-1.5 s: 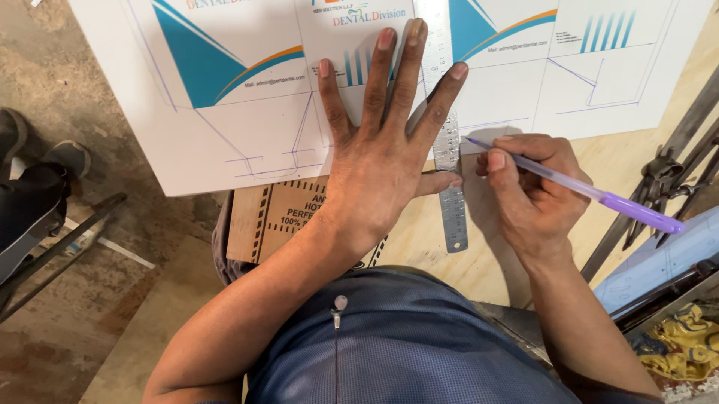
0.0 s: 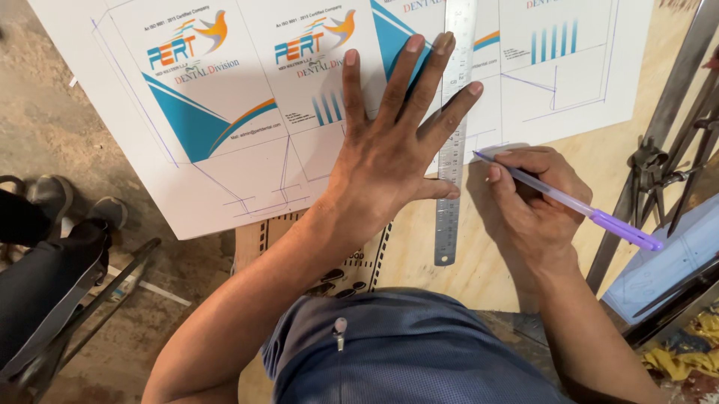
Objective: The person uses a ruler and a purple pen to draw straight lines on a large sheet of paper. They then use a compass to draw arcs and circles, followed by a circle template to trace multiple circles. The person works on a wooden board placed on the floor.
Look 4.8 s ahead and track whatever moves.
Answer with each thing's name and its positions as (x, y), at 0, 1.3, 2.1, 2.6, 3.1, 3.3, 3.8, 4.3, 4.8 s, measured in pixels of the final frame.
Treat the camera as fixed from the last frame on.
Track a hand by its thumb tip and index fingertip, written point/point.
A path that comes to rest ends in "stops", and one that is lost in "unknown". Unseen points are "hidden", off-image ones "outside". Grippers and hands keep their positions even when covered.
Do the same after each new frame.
purple pen: (567, 201) (570, 181) (637, 197) (612, 106) (635, 112) (640, 126) (636, 97) (650, 89) (627, 104)
short steel ruler: (454, 112) (456, 107) (391, 227) stops
large printed paper sheet: (348, 56) (349, 69) (293, 109) stops
small metal compass: (649, 180) (649, 180) (639, 173) (550, 110) (495, 81) (472, 103) (460, 82) (460, 77) (477, 94)
left hand: (450, 202)/(482, 87) (456, 198)/(478, 84) (354, 189)/(301, 96) (509, 136)/(502, 91) (494, 43)/(503, 72) (476, 55)/(491, 64) (477, 75)/(465, 90) (476, 71)/(468, 85) (486, 93)/(466, 102)
right hand: (494, 169)/(504, 165) (490, 149)/(494, 142) (610, 177)/(640, 143) (568, 80)/(595, 36) (563, 86)/(559, 69) (552, 78)/(547, 64) (547, 73)/(544, 60) (544, 68)/(542, 58) (525, 86)/(531, 63)

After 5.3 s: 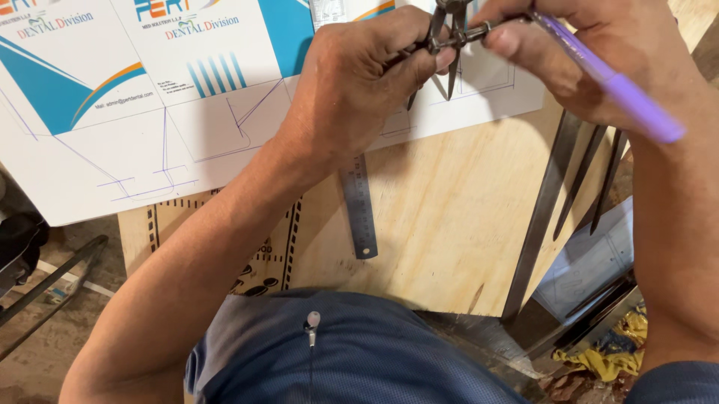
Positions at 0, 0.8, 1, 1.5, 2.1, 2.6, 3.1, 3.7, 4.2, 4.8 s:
purple pen: (601, 73) (585, 66) (588, 82) (626, 118) (430, 87) (426, 114) (409, 116) (554, 254) (406, 145) (383, 162)
short steel ruler: (355, 180) (355, 180) (355, 180) (355, 180) (355, 180) (355, 180) (355, 180) (371, 61) (255, 75) (261, 79)
large printed paper sheet: (253, 39) (253, 39) (253, 39) (253, 39) (329, 20) (325, 12) outside outside outside outside
small metal compass: (444, 39) (453, 36) (458, 40) (514, 37) (396, 36) (407, 46) (415, 51) (565, 165) (557, 193) (557, 193)
left hand: (447, 55)/(439, 58) (442, 52)/(425, 60) (447, 60)/(431, 59) (350, 77)/(357, 45) (326, 92)/(320, 87) (327, 95)/(320, 87) (313, 102)/(314, 93) (376, 133)/outside (310, 135)/(238, 14) (305, 138)/(235, 16)
right hand: (495, 45)/(498, 19) (494, 56)/(508, 20) (496, 67)/(511, 30) (519, 40)/(540, 18) (364, 47)/(395, 35) (349, 49)/(381, 18) (327, 68)/(355, 38) (527, 191)/(538, 119) (327, 115)/(339, 103) (312, 123)/(319, 113)

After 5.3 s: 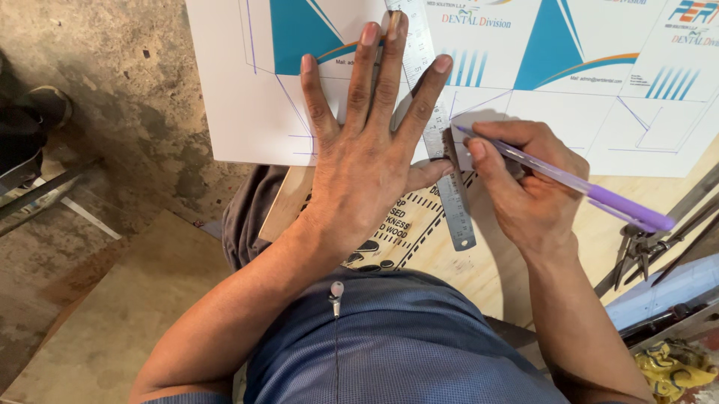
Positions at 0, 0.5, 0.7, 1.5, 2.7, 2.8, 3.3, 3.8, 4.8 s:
purple pen: (564, 178) (552, 177) (563, 189) outside (717, 175) (709, 175) outside outside (622, 204)
short steel ruler: (433, 112) (431, 116) (434, 120) (460, 123) (577, 117) (573, 115) (567, 115) (565, 116) (675, 35)
large printed paper sheet: (477, 39) (474, 45) (476, 47) (511, 33) (469, 34) (460, 35) (459, 33) (456, 35) outside
left hand: (450, 178)/(445, 58) (442, 178)/(442, 61) (449, 175)/(448, 56) (476, 194)/(478, 72) (573, 168)/(648, 55) (577, 169)/(646, 52) (567, 164)/(644, 54) (571, 166)/(652, 49) (218, 108)/(182, 79)
right hand: (475, 144)/(486, 132) (467, 139)/(476, 132) (470, 148)/(480, 138) (693, 155)/(695, 148) (638, 136)/(641, 127) (627, 131)/(632, 122) (643, 109)/(644, 104) (635, 132)/(632, 125) (625, 155)/(629, 126)

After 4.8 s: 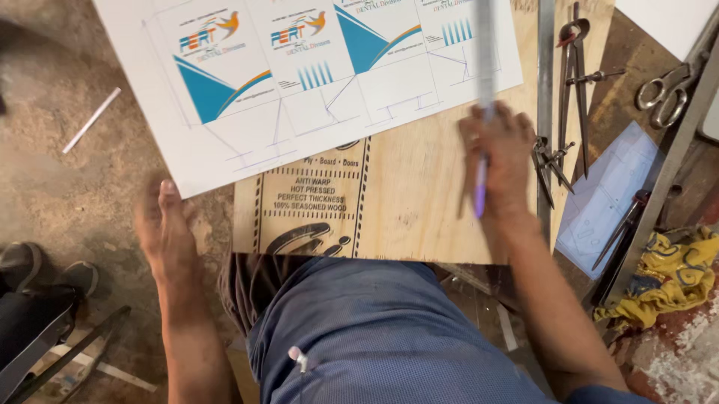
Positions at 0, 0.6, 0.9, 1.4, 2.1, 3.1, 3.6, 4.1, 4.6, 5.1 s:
purple pen: (481, 180) (554, 155) outside (689, 138) outside (706, 167) outside (711, 62) (712, 52) (662, 86)
short steel ruler: (485, 56) (539, 49) (581, 87) stops
large printed paper sheet: (315, 39) (284, 1) (339, 24) (391, 2) (415, 2) (446, 1) outside (454, 2) (446, 41) outside
long wide steel ruler: (668, 163) (668, 163) (668, 163) (711, 60) (710, 91) stops
flat grey case: (711, 114) (711, 114) (711, 114) (711, 114) (711, 114) (711, 114) (711, 114) outside outside outside
left hand: (168, 185)/(147, 173) (190, 76)/(171, 55) (233, 30)/(232, 22) (283, 3)/outside outside outside outside outside (344, 19)/outside outside
right hand: (471, 145)/(462, 126) (556, 127)/(557, 116) outside (692, 103)/(689, 99) outside (701, 147)/(713, 146) outside (715, 50)/(718, 49) outside (718, 89)/outside

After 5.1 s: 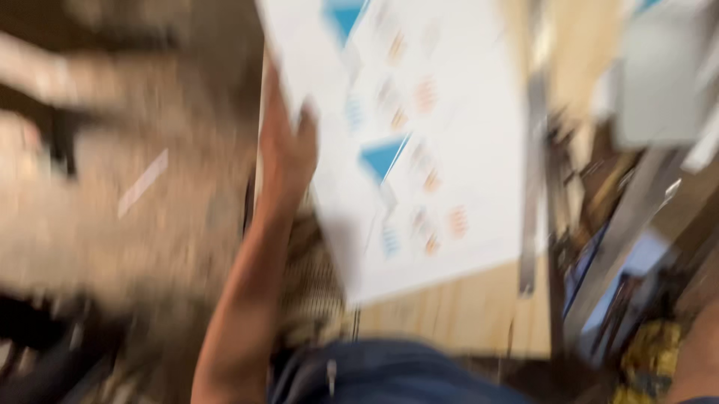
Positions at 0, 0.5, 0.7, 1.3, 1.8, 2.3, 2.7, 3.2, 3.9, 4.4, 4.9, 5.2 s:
purple pen: (607, 207) (494, 309) (466, 301) (464, 376) (399, 276) (403, 275) (399, 272) (397, 271) (401, 278) stops
large printed paper sheet: (404, 112) (397, 203) (397, 203) (397, 203) (388, 215) (389, 216) (382, 213) stops
translucent circle template: (563, 157) (314, 259) (269, 273) (269, 273) (257, 282) (264, 281) (257, 283) (255, 281) (253, 282) (254, 274) stops
left hand: (308, 107)/(272, 65) (289, 198)/(262, 163) (326, 286)/(277, 233) (338, 294)/(293, 237) (341, 311)/(307, 245) (343, 312)/(310, 245) (342, 323)/(313, 250) stops
right hand: (669, 207)/(689, 198) (442, 267)/(449, 253) (438, 275)/(449, 266) (412, 348)/(415, 354) (368, 256)/(380, 239) (376, 261)/(387, 241) (374, 254)/(383, 236) (374, 251)/(377, 234) (375, 262)/(383, 241) (381, 262)/(387, 242) (378, 256)/(382, 240) (379, 254)/(384, 238)

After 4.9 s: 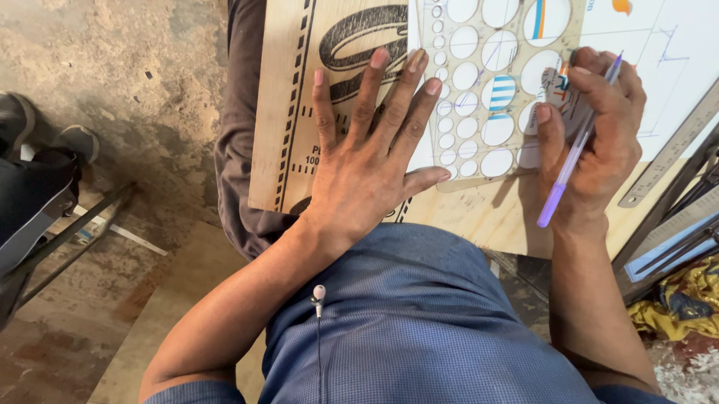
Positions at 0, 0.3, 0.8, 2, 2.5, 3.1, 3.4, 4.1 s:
purple pen: (581, 139) (581, 138) (583, 137) (573, 131) (574, 130) (619, 142) (546, 159) (541, 145)
large printed paper sheet: (595, 28) (596, 30) (596, 30) (587, 33) (590, 30) (594, 26) (604, 18) (614, 1)
translucent circle template: (500, 73) (499, 71) (496, 76) (496, 91) (499, 90) (503, 86) (508, 74) (516, 58)
right hand: (544, 103)/(572, 75) (540, 101)/(571, 73) (543, 100)/(576, 71) (538, 95)/(566, 68) (539, 94)/(569, 69) (617, 134)/(642, 63) (500, 126)/(504, 106) (475, 105)/(487, 94)

